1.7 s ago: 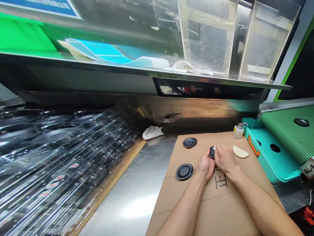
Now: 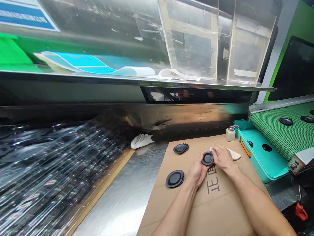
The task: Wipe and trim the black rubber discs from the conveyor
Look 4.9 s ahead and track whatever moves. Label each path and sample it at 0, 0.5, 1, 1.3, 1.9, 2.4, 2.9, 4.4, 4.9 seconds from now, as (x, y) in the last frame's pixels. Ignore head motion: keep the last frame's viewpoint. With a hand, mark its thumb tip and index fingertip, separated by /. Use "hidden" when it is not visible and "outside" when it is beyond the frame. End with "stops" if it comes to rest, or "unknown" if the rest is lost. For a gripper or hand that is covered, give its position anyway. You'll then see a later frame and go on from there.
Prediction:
black rubber disc: (208, 159) (202, 154) (200, 157) (203, 156) (205, 157) (203, 158) (203, 157) (206, 159) (203, 155)
small white cloth: (211, 149) (222, 173) (222, 173) (222, 173) (222, 173) (222, 173) (222, 173) (222, 173) (210, 155)
cream half-round sponge: (235, 155) (228, 149) (204, 155) (208, 161) (211, 157) (208, 153) (206, 150) (218, 150) (228, 150)
right hand: (215, 151)/(213, 152) (226, 156)/(225, 146) (205, 158)/(202, 148) (208, 157)/(207, 152) (210, 158)/(207, 156) (209, 153)/(210, 150) (206, 154)/(208, 148) (217, 148)/(217, 144) (214, 158)/(213, 159)

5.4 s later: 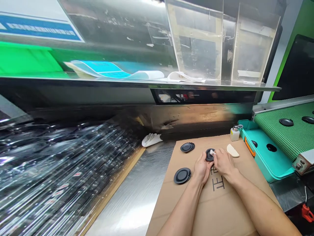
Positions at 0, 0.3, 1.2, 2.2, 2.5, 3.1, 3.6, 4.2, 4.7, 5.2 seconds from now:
black rubber disc: (210, 155) (212, 157) (213, 155) (207, 156) (206, 150) (212, 154) (213, 154) (203, 157) (212, 164) (209, 159)
small white cloth: (212, 153) (215, 148) (213, 158) (228, 173) (228, 173) (228, 173) (228, 173) (228, 173) (225, 175) (223, 176)
cream half-round sponge: (233, 151) (233, 151) (233, 151) (220, 149) stops
left hand: (207, 150)/(210, 151) (210, 151)/(214, 152) (211, 151)/(213, 154) (201, 152)/(207, 148) (210, 151)/(207, 145) (221, 158)/(209, 144) (219, 158)/(211, 145) (209, 150)/(208, 148) (208, 150)/(215, 160) (208, 148)/(210, 155)
right hand: (214, 155)/(214, 156) (217, 151)/(216, 152) (214, 161)/(214, 161) (219, 155)/(219, 152) (222, 155)/(222, 151) (222, 155)/(222, 149) (222, 154)/(222, 149) (219, 160)/(219, 159) (212, 156)/(210, 158) (217, 153)/(215, 155)

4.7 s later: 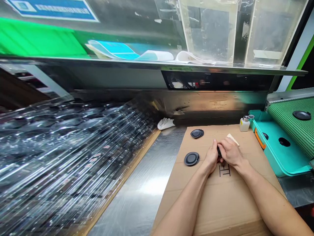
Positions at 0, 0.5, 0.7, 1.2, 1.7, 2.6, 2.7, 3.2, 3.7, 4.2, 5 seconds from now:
black rubber disc: (219, 151) (216, 146) (197, 133) (195, 134) (212, 147) (213, 161) (213, 161) (213, 160) (213, 160) (213, 160) (212, 157)
small white cloth: (232, 164) (229, 165) (227, 166) (224, 160) (225, 142) (220, 154) (219, 154) (217, 154) (219, 154) (225, 154) (234, 154)
left hand: (215, 137)/(222, 148) (216, 136)/(218, 142) (206, 133)/(201, 134) (201, 134)/(194, 133) (214, 141)/(215, 143) (214, 156)/(214, 158) (214, 156)/(214, 159) (214, 156)/(214, 158) (214, 157)/(214, 158) (214, 157)/(214, 158) (212, 152)/(212, 156)
right hand: (219, 144)/(218, 146) (225, 141)/(223, 143) (219, 149)/(219, 152) (218, 151)/(219, 154) (225, 143)/(223, 147) (217, 155)/(219, 158) (217, 155)/(218, 158) (218, 154)/(218, 155) (218, 154)/(217, 156) (218, 155)/(217, 156) (228, 138)/(228, 140)

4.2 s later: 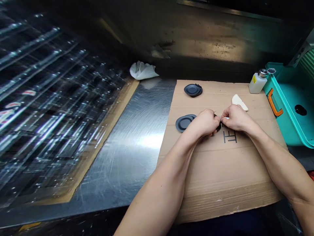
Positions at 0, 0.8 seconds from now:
small white cloth: (233, 119) (244, 120)
left hand: (220, 121)/(219, 122) (218, 115)/(218, 120)
right hand: (224, 119)/(223, 121) (241, 101)/(238, 103)

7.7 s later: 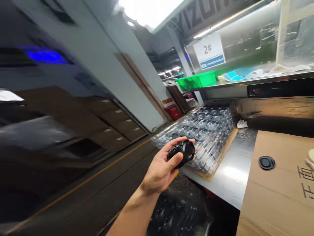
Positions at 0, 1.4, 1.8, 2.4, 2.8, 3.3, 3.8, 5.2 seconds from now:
black rubber disc: (184, 151) (200, 117) (215, 118) hidden hidden hidden hidden hidden
small white cloth: (310, 165) (310, 165) (310, 165) (310, 165) (311, 163) outside stops
cream half-round sponge: (312, 155) (312, 155) (312, 155) (312, 155) (312, 155) hidden hidden (295, 151)
black rubber disc: hidden hidden hidden outside outside outside outside (292, 157)
left hand: (181, 152)/(184, 139) (207, 123)/(203, 116) (219, 119)/(214, 116) (300, 192)/(299, 179) outside outside outside (289, 149)/(300, 149)

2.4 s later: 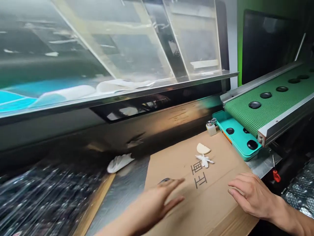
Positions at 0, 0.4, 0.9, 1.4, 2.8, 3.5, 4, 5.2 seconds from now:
small white cloth: (205, 160) (199, 155) (220, 142) stops
cream half-round sponge: (203, 149) (203, 149) hidden hidden (187, 152) (193, 148) (186, 163) (191, 150)
black rubber disc: (255, 104) (255, 104) (255, 104) (225, 113) (184, 161) (187, 161) (184, 157) (188, 159)
left hand: (183, 196)/(186, 181) (210, 218)/(211, 202) (248, 105)/(247, 104) (232, 113)/(229, 111) (181, 155)/(188, 150) (182, 155)/(188, 152) (181, 155)/(188, 151) (183, 156)/(188, 153)
right hand: (230, 191)/(227, 192) (197, 157)/(201, 151) (202, 152)/(201, 149) (206, 143)/(205, 142) (187, 155)/(193, 142) (192, 148)/(194, 142) (186, 160)/(184, 159) (191, 153)/(191, 148)

